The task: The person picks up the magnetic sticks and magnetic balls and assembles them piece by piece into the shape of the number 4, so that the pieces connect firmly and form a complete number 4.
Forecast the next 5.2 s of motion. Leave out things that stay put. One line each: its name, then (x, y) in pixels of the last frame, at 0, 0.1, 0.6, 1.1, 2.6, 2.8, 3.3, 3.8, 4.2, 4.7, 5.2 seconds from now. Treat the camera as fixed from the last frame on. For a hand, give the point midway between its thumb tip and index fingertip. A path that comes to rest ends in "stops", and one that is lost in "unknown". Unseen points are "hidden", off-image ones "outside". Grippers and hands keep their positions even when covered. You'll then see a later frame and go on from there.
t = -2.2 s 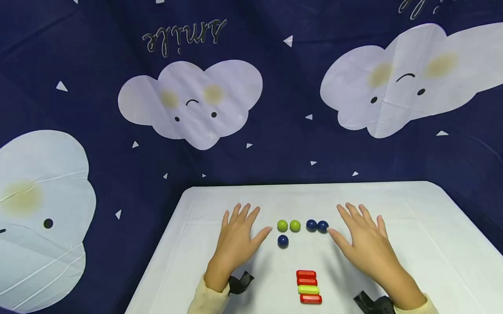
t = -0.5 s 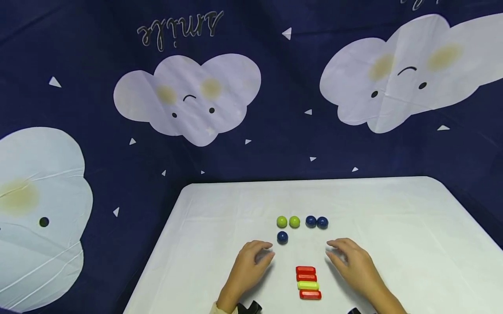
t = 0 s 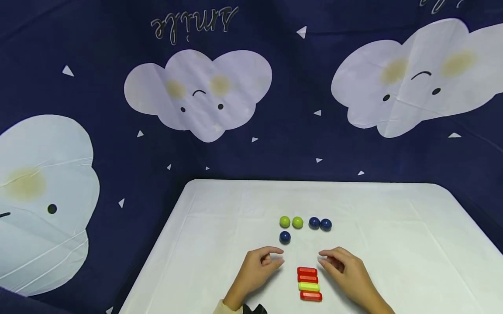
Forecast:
blue magnetic ball: (284, 237) (284, 237) (284, 237) (284, 237) (286, 238) (285, 238) (286, 237) (286, 238) (286, 239) (296, 242) (297, 242)
red magnetic stick: (307, 271) (307, 271) (307, 271) (307, 271) (307, 267) (307, 264) (305, 263) (307, 262) (308, 258) (312, 252) (308, 254)
left hand: (283, 257) (285, 260) (286, 262) (286, 264) (287, 239) (287, 239) (287, 239) (287, 238) (288, 240) (297, 244) (298, 243)
right hand: (321, 259) (321, 260) (313, 268) (312, 270) (312, 267) (313, 266) (311, 265) (312, 264) (313, 263) (318, 259) (314, 262)

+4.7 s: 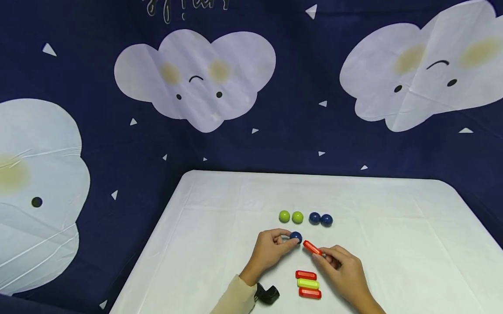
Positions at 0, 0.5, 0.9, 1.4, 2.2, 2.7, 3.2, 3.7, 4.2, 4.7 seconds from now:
red magnetic stick: (312, 248) (308, 250) (303, 253) (310, 248) (292, 251) (292, 254) (292, 250) stops
blue magnetic ball: (327, 221) (327, 221) (327, 221) (327, 221) (327, 221) (327, 221) (327, 220) (325, 227) (324, 233) (325, 232)
left hand: (297, 239) (297, 238) (298, 238) (302, 241) (295, 250) (293, 252) (293, 248) (293, 246) (293, 246) (298, 231)
right hand: (317, 255) (313, 258) (306, 264) (313, 257) (307, 261) (331, 239) (329, 221) (327, 229) (327, 235) (327, 234)

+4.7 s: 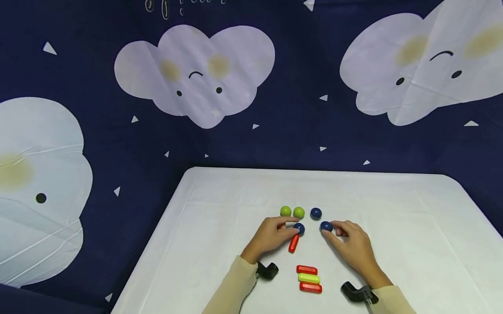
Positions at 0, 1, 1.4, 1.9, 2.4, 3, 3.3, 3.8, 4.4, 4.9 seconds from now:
blue magnetic ball: (326, 228) (315, 245) (307, 255) (302, 256) stops
right hand: (328, 229) (316, 247) (308, 258) (304, 258) (301, 258) (305, 257) (318, 264) (315, 269) stops

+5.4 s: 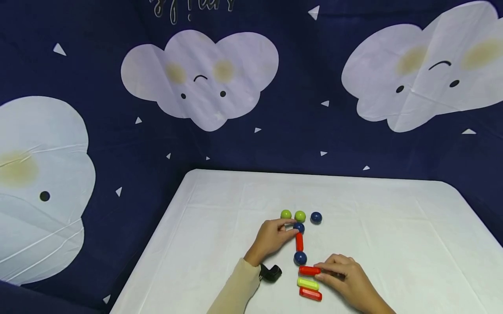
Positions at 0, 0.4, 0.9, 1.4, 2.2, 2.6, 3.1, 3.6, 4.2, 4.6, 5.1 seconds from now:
blue magnetic ball: (299, 229) (298, 229) (298, 228) (298, 229) (295, 229) (293, 228) (291, 227) (290, 228) stops
red magnetic stick: (299, 242) (299, 243) (299, 242) (299, 243) (297, 242) (294, 240) (292, 240) stops
blue magnetic ball: (300, 258) (300, 258) (300, 258) (301, 258) (298, 258) (296, 258) (293, 256) stops
red magnetic stick: (310, 270) (315, 265) (320, 259) (318, 261) (314, 261) (313, 259) (309, 259) (308, 259) (306, 258) stops
blue magnetic ball: (316, 218) (316, 218) (316, 218) (316, 218) (316, 218) (316, 218) (316, 218) (316, 218) (316, 218) (316, 217) (326, 225)
left hand: (298, 228) (295, 236) (299, 259) (300, 259) (300, 261) (300, 260) (302, 260) (301, 260) (298, 259) stops
right hand: (316, 273) (322, 267) (327, 263) (325, 264) (321, 263) (319, 260) (317, 261) (321, 260) (321, 219) (318, 218) (328, 228)

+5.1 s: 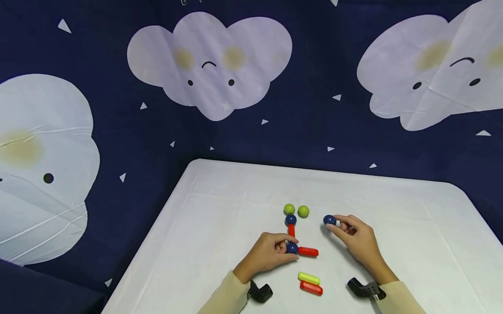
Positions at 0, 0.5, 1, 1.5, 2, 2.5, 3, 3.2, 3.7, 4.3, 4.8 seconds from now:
blue magnetic ball: (329, 222) (329, 251) (326, 254) stops
yellow-green magnetic stick: (309, 278) (309, 278) (309, 278) (309, 278) (309, 278) (306, 277) (312, 271) (316, 268) (316, 271) (316, 271) (321, 257)
right hand: (332, 224) (331, 253) (327, 257) (326, 255) (330, 253) (306, 279) (316, 279) (318, 280) (317, 272) (314, 275) (319, 261)

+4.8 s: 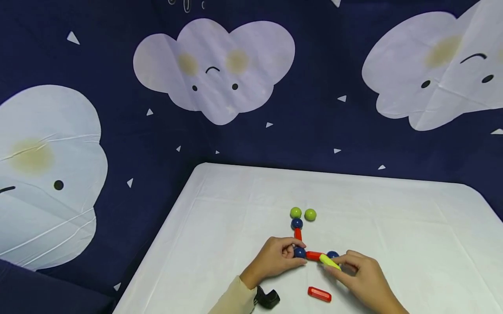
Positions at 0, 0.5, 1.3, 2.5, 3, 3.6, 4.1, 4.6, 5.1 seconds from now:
yellow-green magnetic stick: (329, 262) (333, 234) (330, 240) stops
green magnetic ball: (310, 215) (310, 215) (310, 215) (310, 215) (310, 215) (309, 213) (326, 217) (334, 223) (333, 226)
left hand: (307, 256) (307, 256) (307, 256) (307, 256) (307, 257) (308, 256) (309, 255) (336, 259) (336, 261)
right hand: (327, 266) (333, 240) (330, 246) (336, 274) (325, 216) (311, 212) (327, 217) (337, 224) (336, 226)

